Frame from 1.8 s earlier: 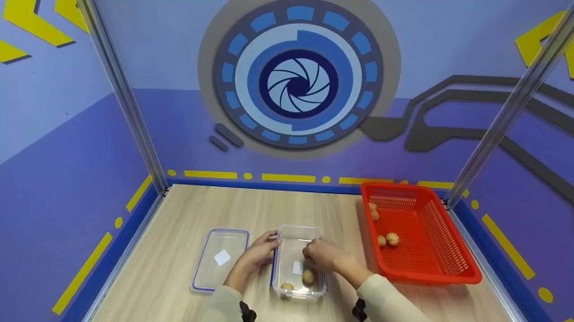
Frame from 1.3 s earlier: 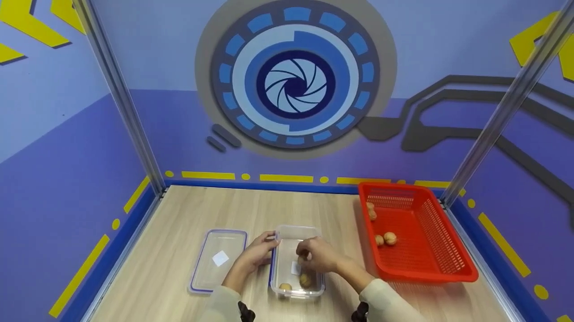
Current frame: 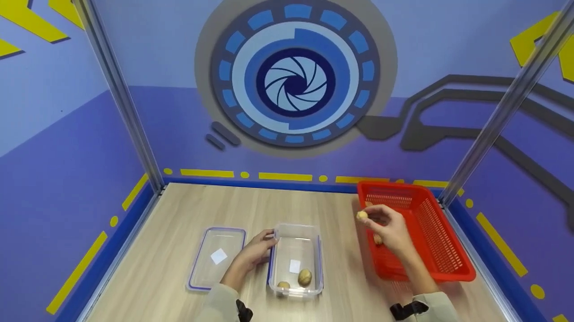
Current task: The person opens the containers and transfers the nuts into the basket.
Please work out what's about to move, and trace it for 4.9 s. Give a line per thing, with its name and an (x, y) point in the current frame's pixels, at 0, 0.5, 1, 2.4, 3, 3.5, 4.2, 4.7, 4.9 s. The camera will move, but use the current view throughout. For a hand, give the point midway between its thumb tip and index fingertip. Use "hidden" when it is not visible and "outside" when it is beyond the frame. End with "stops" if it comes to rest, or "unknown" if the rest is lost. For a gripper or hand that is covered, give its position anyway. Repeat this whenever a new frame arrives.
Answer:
small light walnut: (361, 216) (381, 216) (380, 223) (378, 224) (378, 228) (382, 222) stops
right hand: (365, 218) (385, 217) (385, 223) (382, 224) (383, 224) (383, 219) (340, 232) (316, 250) (309, 254)

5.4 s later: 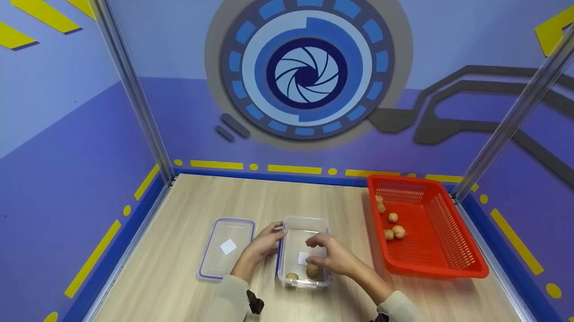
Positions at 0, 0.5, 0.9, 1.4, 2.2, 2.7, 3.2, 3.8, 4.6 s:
large oval walnut: (313, 270) (313, 270) (313, 270) (312, 268) (311, 266) (309, 260) (314, 247) (336, 222) (389, 204)
right hand: (310, 255) (312, 263) (311, 266) (313, 270) (313, 270) (310, 264) (315, 251) (336, 225) (392, 205)

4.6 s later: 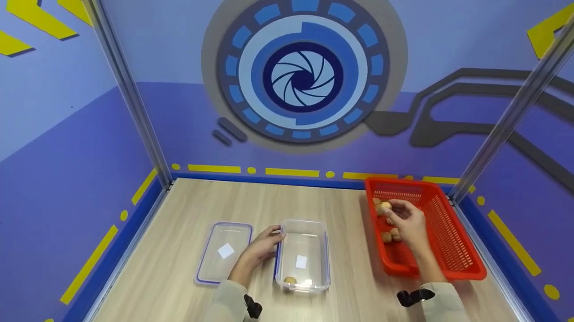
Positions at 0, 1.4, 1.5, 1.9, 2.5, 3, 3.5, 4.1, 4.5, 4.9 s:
large oval walnut: (386, 207) (386, 215) (385, 216) (385, 217) (382, 219) stops
right hand: (389, 208) (389, 216) (388, 216) (388, 216) (389, 217) (389, 217) (388, 215) (374, 208) (345, 218) (322, 232)

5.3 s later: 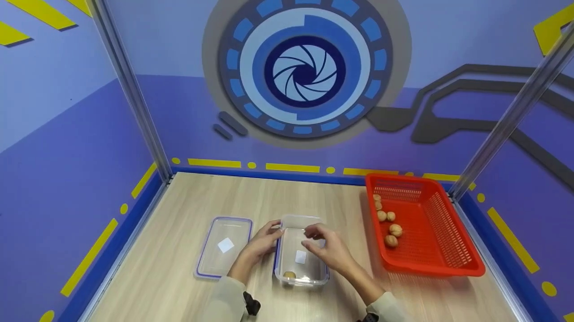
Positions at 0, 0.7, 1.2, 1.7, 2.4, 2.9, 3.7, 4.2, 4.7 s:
round brown walnut: (289, 277) (289, 277) (289, 277) (289, 277) (290, 274) (291, 271) (290, 266) (292, 259) (306, 247)
right hand: (307, 240) (292, 256) (291, 263) (291, 269) (294, 273) (294, 272) (293, 267) (295, 261) (307, 250)

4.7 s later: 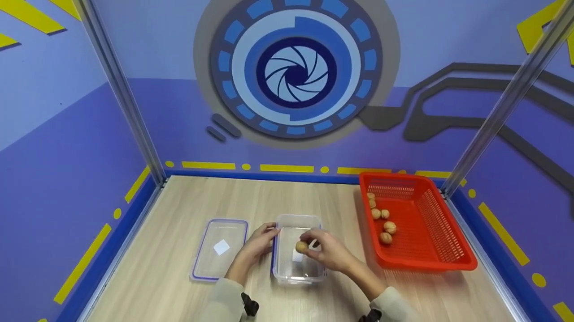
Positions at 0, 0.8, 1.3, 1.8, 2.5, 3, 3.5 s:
round brown walnut: (301, 247) (323, 229) (339, 218) (366, 205) (385, 206) (388, 206) (381, 214)
right hand: (302, 249) (325, 229) (343, 220) (370, 207) (391, 207) (392, 208) (386, 214)

